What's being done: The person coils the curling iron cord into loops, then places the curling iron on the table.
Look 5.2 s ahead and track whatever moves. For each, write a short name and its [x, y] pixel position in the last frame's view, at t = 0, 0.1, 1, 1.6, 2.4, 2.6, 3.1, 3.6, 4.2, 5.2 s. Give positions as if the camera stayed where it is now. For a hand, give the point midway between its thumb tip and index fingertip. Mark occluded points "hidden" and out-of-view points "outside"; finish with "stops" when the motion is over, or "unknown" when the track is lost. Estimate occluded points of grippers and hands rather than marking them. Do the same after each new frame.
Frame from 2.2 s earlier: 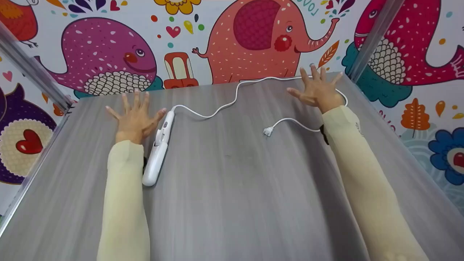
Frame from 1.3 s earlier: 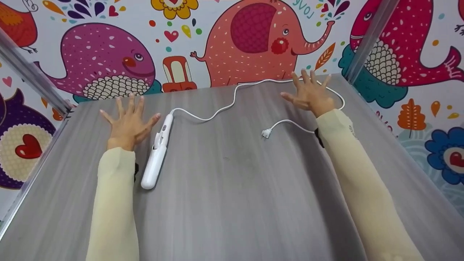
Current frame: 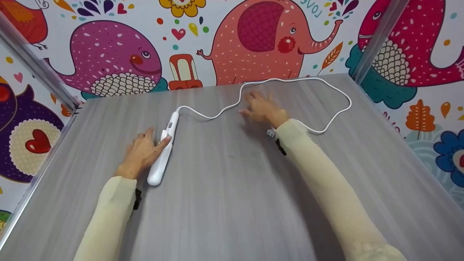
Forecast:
white curling iron with cord: [165, 146] [165, 146] [165, 146] [164, 142] [184, 139] [194, 138] [215, 135] [220, 132] [216, 132] [229, 156]
left hand: [160, 135] [162, 138] [166, 150] [164, 153] [182, 147] [193, 145] [216, 143] [221, 138] [222, 140] [231, 168]
right hand: [241, 107] [238, 108] [219, 121] [226, 125] [229, 141] [232, 133] [257, 121] [271, 115] [264, 128] [267, 155]

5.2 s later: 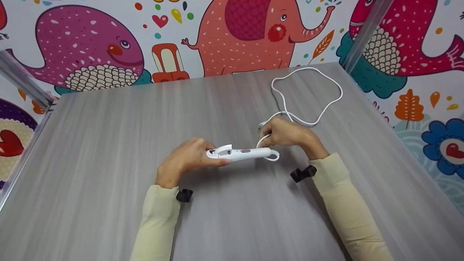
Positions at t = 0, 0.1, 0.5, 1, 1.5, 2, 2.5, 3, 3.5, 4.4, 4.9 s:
white curling iron with cord: [220, 154] [219, 155] [220, 152] [215, 145] [205, 139] [207, 141] [214, 151] [218, 156] [224, 160] [219, 149] [217, 146]
left hand: [223, 166] [222, 165] [222, 164] [217, 152] [209, 145] [212, 149] [218, 162] [219, 169] [225, 173] [222, 159] [219, 155]
right hand: [259, 151] [259, 150] [258, 142] [253, 134] [254, 144] [259, 151] [266, 153] [266, 154] [261, 145] [252, 135] [255, 134]

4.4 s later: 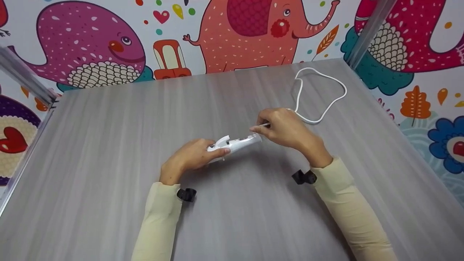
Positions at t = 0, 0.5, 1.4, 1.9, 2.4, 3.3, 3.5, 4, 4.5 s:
white curling iron with cord: [220, 146] [218, 143] [216, 139] [215, 138] [209, 136] [214, 137] [216, 140] [221, 146] [218, 146]
left hand: [224, 157] [221, 153] [215, 148] [213, 146] [204, 144] [211, 145] [213, 147] [221, 154] [221, 154]
right hand: [254, 133] [257, 131] [258, 137] [261, 147] [255, 148] [257, 148] [256, 146] [258, 139] [253, 133]

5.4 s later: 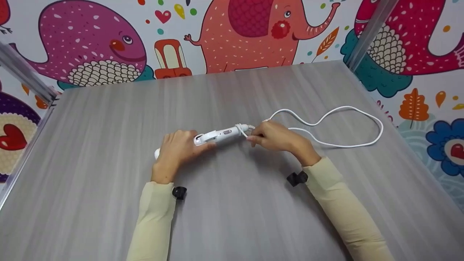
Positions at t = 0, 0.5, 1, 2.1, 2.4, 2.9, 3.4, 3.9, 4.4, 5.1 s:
white curling iron with cord: [207, 138] [209, 135] [210, 135] [219, 147] [218, 149] [215, 148] [214, 145] [209, 138] [210, 134] [214, 135]
left hand: [205, 148] [206, 143] [209, 143] [221, 157] [221, 158] [216, 158] [213, 155] [208, 145] [208, 143] [213, 145]

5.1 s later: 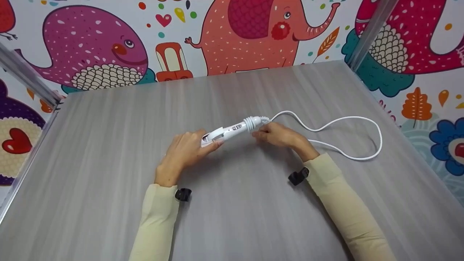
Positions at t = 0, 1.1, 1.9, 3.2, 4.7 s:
white curling iron with cord: [215, 137] [219, 147] [218, 143] [203, 128] [225, 145]
left hand: [214, 147] [221, 159] [220, 153] [206, 137] [226, 155]
right hand: [257, 143] [253, 136] [251, 124] [257, 137] unknown

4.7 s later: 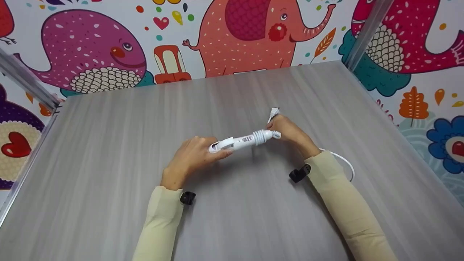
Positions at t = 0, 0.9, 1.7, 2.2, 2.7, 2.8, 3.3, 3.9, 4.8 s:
white curling iron with cord: [223, 146] [222, 145] [208, 134] [207, 128] [208, 125] [208, 125] [213, 128] [217, 135] [212, 134]
left hand: [224, 156] [223, 156] [209, 144] [207, 135] [208, 134] [208, 134] [214, 137] [218, 144] [215, 142]

